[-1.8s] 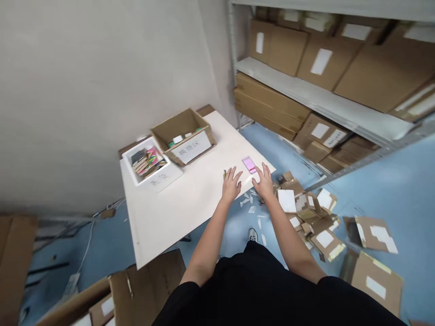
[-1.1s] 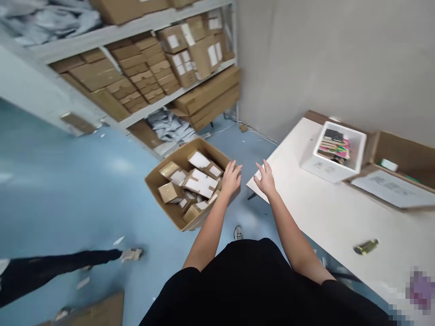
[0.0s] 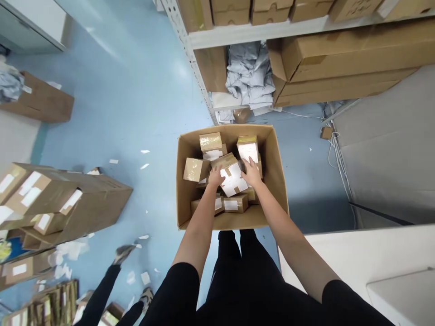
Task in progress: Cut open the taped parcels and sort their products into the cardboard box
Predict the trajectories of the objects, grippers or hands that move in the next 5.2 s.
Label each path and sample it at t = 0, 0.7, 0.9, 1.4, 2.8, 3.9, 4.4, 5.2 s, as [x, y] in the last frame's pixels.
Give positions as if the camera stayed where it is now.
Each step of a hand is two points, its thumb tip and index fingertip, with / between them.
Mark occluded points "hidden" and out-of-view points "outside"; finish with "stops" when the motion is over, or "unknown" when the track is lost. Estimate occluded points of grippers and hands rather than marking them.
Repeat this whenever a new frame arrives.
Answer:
small taped cardboard parcel with white labels: [230, 176] [228, 175] [229, 175] [248, 177] outside outside outside outside
left hand: [224, 178]/[221, 166] [221, 183]/[224, 177] [222, 183]/[226, 175] [232, 187]/[245, 179] outside outside outside outside
right hand: [242, 172]/[242, 158] [237, 180]/[231, 170] [238, 181]/[234, 171] [260, 194]/[259, 177] outside outside outside outside

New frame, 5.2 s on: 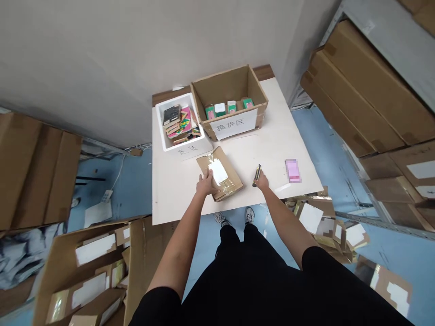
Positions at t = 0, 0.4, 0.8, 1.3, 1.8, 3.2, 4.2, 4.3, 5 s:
small taped cardboard parcel with white labels: [220, 174] [222, 173] [220, 175] [219, 175] [221, 174] [212, 183] stops
yellow and black utility knife: [257, 176] [246, 155] [216, 165] [216, 168] [223, 184] [239, 173] [239, 178] [241, 180] [254, 189]
left hand: [220, 192]/[212, 170] [221, 192]/[214, 170] [223, 192]/[215, 169] [214, 187]/[213, 167] [212, 183]/[214, 166] [215, 195]/[210, 182] [216, 196]/[210, 183] [216, 196]/[210, 183] [214, 190]/[210, 179]
right hand: [254, 179]/[261, 170] [243, 162]/[247, 152] [218, 168]/[216, 158] [219, 175]/[218, 165] [223, 191]/[224, 181] [239, 175]/[241, 166] [241, 182]/[237, 173] [242, 183]/[238, 175] [249, 192]/[254, 183]

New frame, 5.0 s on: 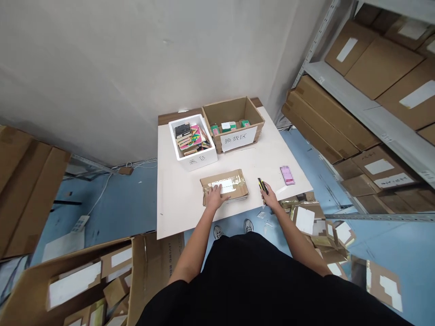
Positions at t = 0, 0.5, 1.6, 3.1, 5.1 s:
yellow and black utility knife: [263, 187] [246, 172] hidden [266, 178] [274, 183]
left hand: [226, 193]/[220, 184] [212, 186]/[208, 178] [237, 195]/[228, 184] [235, 192]/[231, 183] [212, 192]/[206, 186]
right hand: [259, 190]/[260, 183] [235, 178]/[248, 168] [234, 166]/[241, 155] [265, 181]/[265, 183] [227, 184]/[226, 181]

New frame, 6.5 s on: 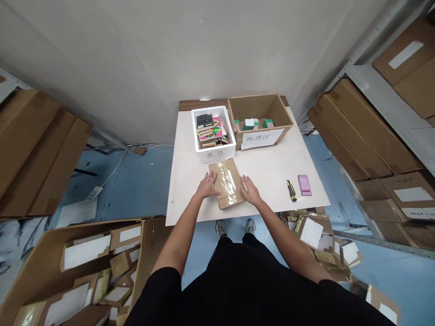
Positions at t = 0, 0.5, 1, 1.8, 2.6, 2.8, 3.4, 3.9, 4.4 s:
yellow and black utility knife: [292, 190] [290, 184] [266, 173] [227, 175] [249, 209] [258, 193] [253, 176] [258, 187] [260, 194]
left hand: [220, 193]/[215, 174] [217, 192]/[215, 169] [222, 193]/[217, 171] [219, 195]/[221, 176] [221, 193]/[220, 174] [227, 193]/[221, 176] [242, 201]/[235, 188] [245, 198]/[239, 186] [246, 198]/[240, 186]
right hand: [241, 188]/[239, 177] [285, 186]/[288, 182] [265, 172]/[264, 169] [226, 174]/[225, 169] [245, 207]/[242, 202] [252, 193]/[257, 185] [248, 177]/[251, 170] [255, 187]/[253, 183] [252, 192]/[253, 191]

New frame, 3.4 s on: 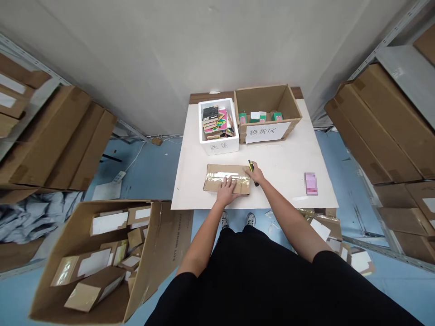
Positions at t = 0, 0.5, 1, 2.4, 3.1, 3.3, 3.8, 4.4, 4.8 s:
yellow and black utility knife: [252, 169] [257, 181] [257, 189] hidden [254, 163] [256, 178] [259, 183] [257, 182] [252, 175]
left hand: [239, 194]/[234, 180] [243, 191]/[239, 179] [243, 191]/[239, 179] [214, 184]/[217, 177] [237, 192]/[235, 180] stops
right hand: [247, 171]/[252, 163] [254, 181]/[253, 177] [250, 186]/[251, 185] unknown

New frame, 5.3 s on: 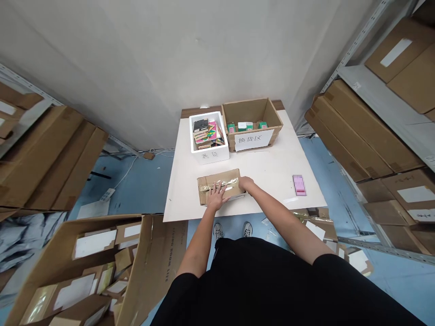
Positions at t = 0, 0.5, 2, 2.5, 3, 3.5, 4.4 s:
small taped cardboard parcel with white labels: [221, 187] [219, 186] [202, 187] [201, 188] [203, 187] [200, 187] [197, 191]
left hand: [229, 196]/[226, 185] [227, 195]/[223, 185] [200, 193]/[190, 183] [197, 192]/[191, 185] [199, 194]/[190, 186] [181, 191]/[187, 191] [188, 203]/[191, 207]

